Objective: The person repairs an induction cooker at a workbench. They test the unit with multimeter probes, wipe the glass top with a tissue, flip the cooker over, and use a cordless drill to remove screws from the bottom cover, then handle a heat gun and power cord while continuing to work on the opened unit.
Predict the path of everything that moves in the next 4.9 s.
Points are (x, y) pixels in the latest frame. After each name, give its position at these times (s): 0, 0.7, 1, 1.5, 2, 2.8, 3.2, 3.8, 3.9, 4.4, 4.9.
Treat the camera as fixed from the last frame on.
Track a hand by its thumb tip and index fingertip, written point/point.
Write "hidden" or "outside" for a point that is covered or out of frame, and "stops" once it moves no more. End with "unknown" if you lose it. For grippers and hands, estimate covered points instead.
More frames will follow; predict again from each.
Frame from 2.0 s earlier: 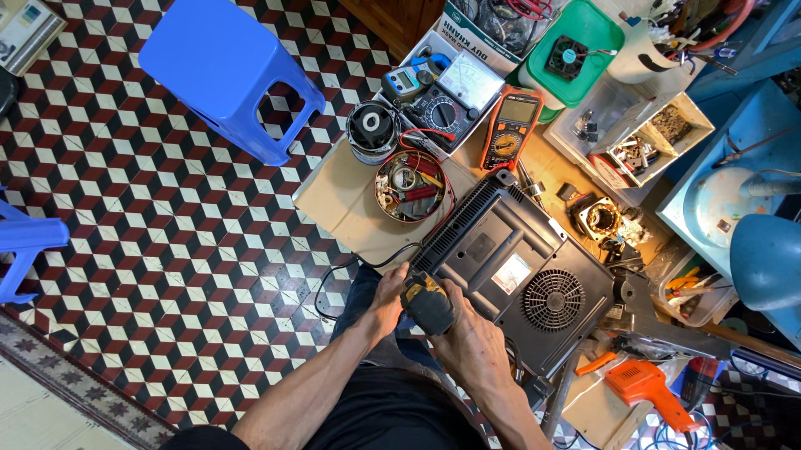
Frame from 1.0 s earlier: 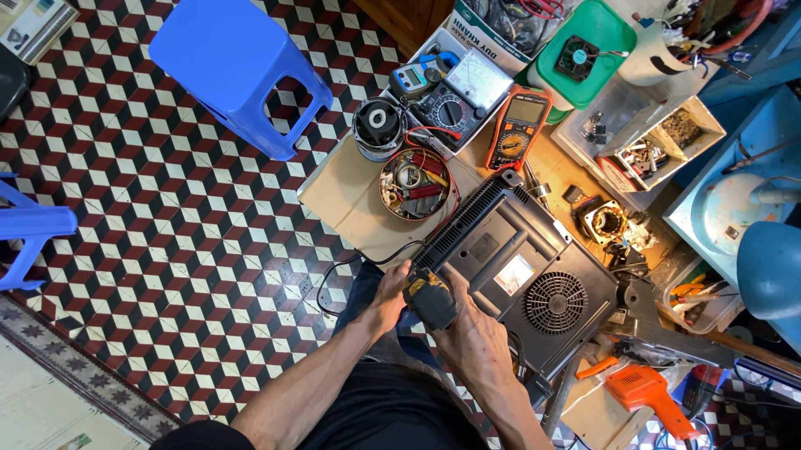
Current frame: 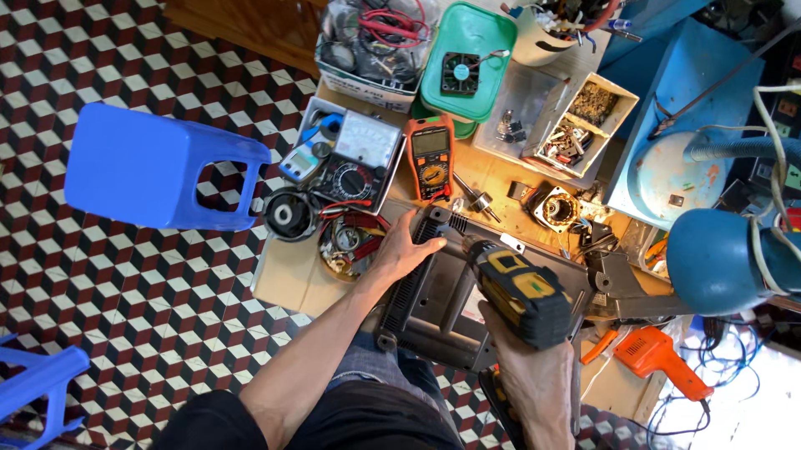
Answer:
yellow and black cordless drill: (518, 290) (447, 234) (449, 234) (450, 231) (448, 230) (652, 397) (665, 350) (647, 316) (652, 314) (658, 313) (650, 309)
left hand: (441, 243)/(412, 206) (417, 216)/(430, 209) (417, 217)/(428, 208) (434, 230)/(430, 208) (417, 210)/(430, 207) (479, 253)/(479, 227) (613, 290)/(622, 265) (621, 284)/(631, 245) (613, 282)/(622, 253) (578, 283)/(593, 258) (574, 281)/(582, 249)
right hand: (487, 314)/(500, 293) (450, 259)/(477, 214) (445, 254)/(472, 215) (448, 252)/(472, 216) (444, 251)/(472, 215) (611, 389)/(623, 380) (634, 355)/(636, 348) (625, 326)/(644, 310) (628, 324)/(645, 309) (632, 321)/(655, 301) (628, 317)/(656, 305)

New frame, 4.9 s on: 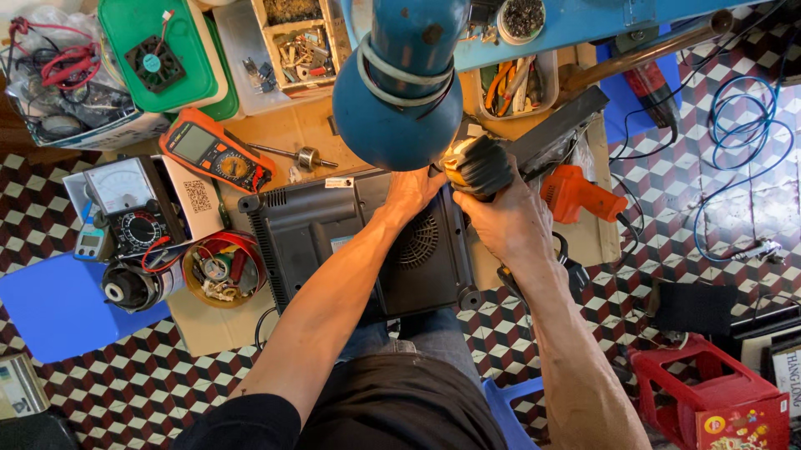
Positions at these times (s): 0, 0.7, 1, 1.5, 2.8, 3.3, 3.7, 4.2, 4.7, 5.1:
yellow and black cordless drill: (478, 167) (558, 367) (540, 388) (510, 345) (521, 341) (552, 325) (527, 285) (526, 256) (528, 246) (448, 300)
left hand: (454, 173)/(440, 138) (450, 289)/(462, 260) (459, 313)/(476, 278) (451, 305)/(478, 281) (460, 308)/(482, 284) (454, 305)/(470, 263) (404, 293)/(377, 222) (407, 296)/(382, 223) (379, 315)/(362, 278) (319, 299)/(292, 272)
right hand: (455, 192)/(488, 159) (516, 372)/(526, 360) (499, 393)/(509, 382) (482, 358)/(497, 350) (491, 358)/(505, 359) (514, 336)/(524, 323) (489, 300)/(498, 295) (495, 280)/(509, 274) (498, 270)/(513, 256) (425, 335)/(437, 298)

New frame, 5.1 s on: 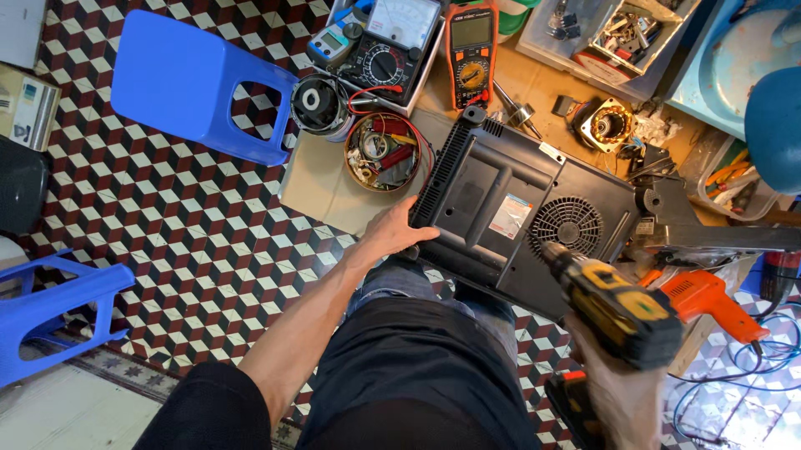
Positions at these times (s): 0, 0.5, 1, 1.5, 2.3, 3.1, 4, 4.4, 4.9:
yellow and black cordless drill: (616, 310) (523, 263) (508, 252) (495, 247) (480, 248) (478, 211) (444, 197) (441, 194) (503, 242)
left hand: (434, 233)/(417, 195) (441, 226)/(422, 204) (442, 224)/(424, 204) (444, 229)/(418, 196) (426, 193)/(421, 195) (430, 192)/(426, 195) (418, 190)/(421, 188) (418, 188)/(416, 191) (411, 188)/(409, 192)
right hand: (572, 325)/(593, 302) (494, 285)/(505, 271) (485, 275)/(497, 253) (471, 262)/(482, 248) (464, 259)/(491, 225) (456, 231)/(481, 206) (439, 220)/(464, 194) (435, 221)/(463, 197) (497, 267)/(539, 217)

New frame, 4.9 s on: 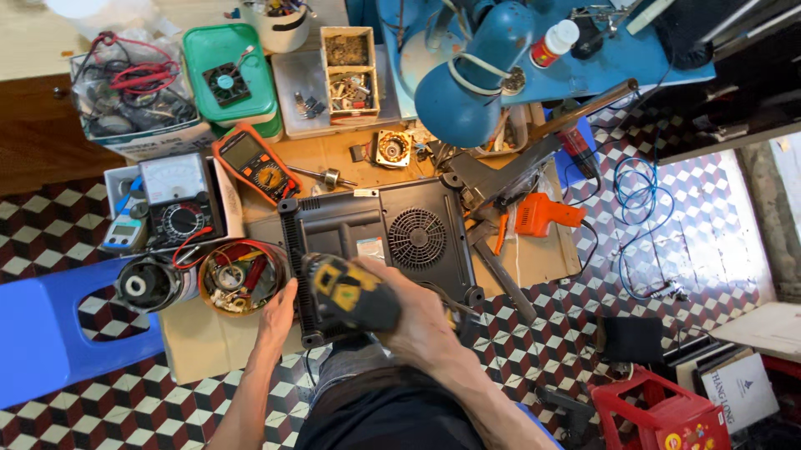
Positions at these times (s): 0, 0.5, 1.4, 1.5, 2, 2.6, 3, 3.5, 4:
yellow and black cordless drill: (349, 294) (741, 354) (681, 320) (675, 336) (610, 343) (629, 363) (642, 312) (569, 237) (553, 216)
orange soldering gun with black cord: (542, 215) (542, 215) (542, 215) (549, 216) (539, 212) (631, 219) (791, 157) (685, 163) (640, 168)
left hand: (292, 284)/(297, 287) (277, 280)/(270, 287) (551, 247)/(543, 209) (561, 242)/(570, 203) (550, 226)/(557, 205) (644, 217)/(641, 201) outside (689, 152)/(683, 133) (641, 170)/(634, 153)
right hand: (361, 314)/(360, 259) (702, 347)/(714, 335) (647, 324)/(646, 317) (645, 340)/(634, 331) (588, 362)/(580, 351) (606, 375)/(598, 369) (606, 324)/(593, 324) (545, 247)/(535, 251) (526, 221)/(518, 211)

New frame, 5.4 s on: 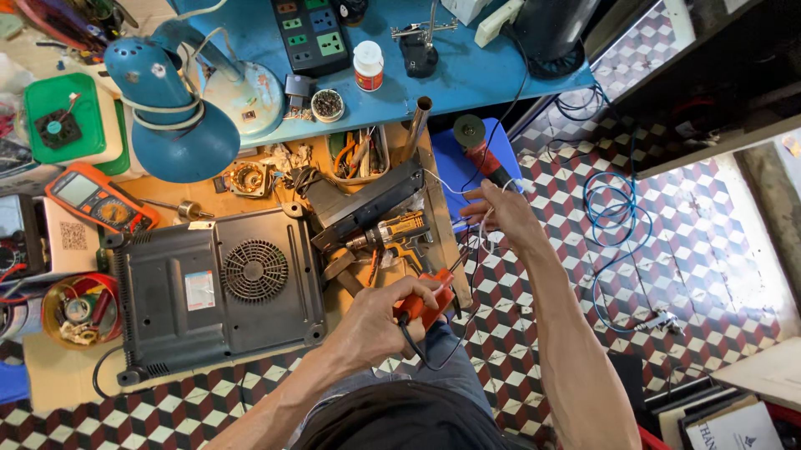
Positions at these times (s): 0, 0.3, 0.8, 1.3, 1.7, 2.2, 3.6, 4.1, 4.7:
orange soldering gun with black cord: (425, 300) (500, 271) (554, 192) (503, 249) (624, 175) outside outside outside outside
small white extension socket: (498, 22) (498, 22) (498, 22) (498, 22) (498, 22) (498, 22) (498, 22) (498, 22) (489, 1)
left hand: (418, 328)/(431, 302) (444, 312)/(445, 292) (400, 234)/(388, 215) (349, 245)/(333, 227) (498, 173)/(486, 156) (519, 72)/(503, 60) (485, 12)/outside (457, 51)/(434, 12) (482, 26)/(481, 27)
right hand: (487, 183)/(467, 198) (472, 197)/(475, 213) (523, 311)/(519, 314) (778, 60)/(708, 102) outside outside (500, 64)/(509, 55) (523, 83)/(506, 59) (460, 89)/(456, 86)

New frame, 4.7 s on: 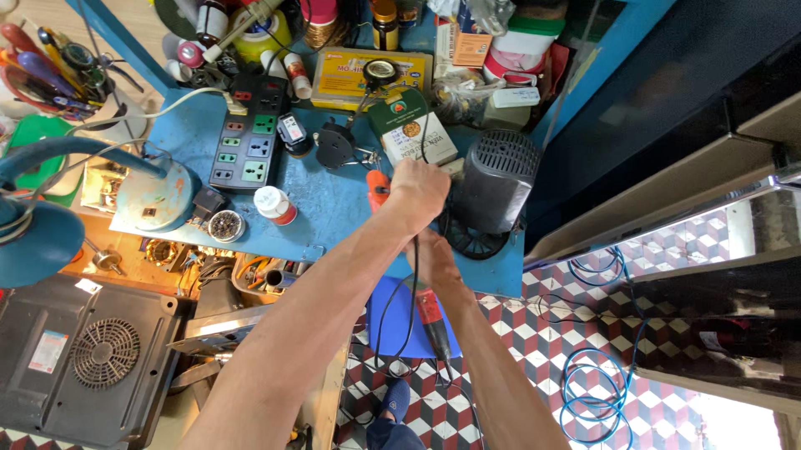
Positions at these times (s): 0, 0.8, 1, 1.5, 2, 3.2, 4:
small white extension socket: (451, 170) (433, 186) (435, 188) (438, 190) (440, 179) hidden hidden
left hand: (433, 192)/(435, 191) (403, 198)/(403, 188) (402, 199)/(404, 188) (408, 200)/(409, 190) (412, 195)/(415, 186) outside outside
right hand: (403, 239)/(404, 232) (437, 218)/(447, 207) (432, 213)/(443, 209) (430, 215)/(440, 214) (424, 230)/(440, 231) outside/(244, 443) (206, 394)/(227, 384)

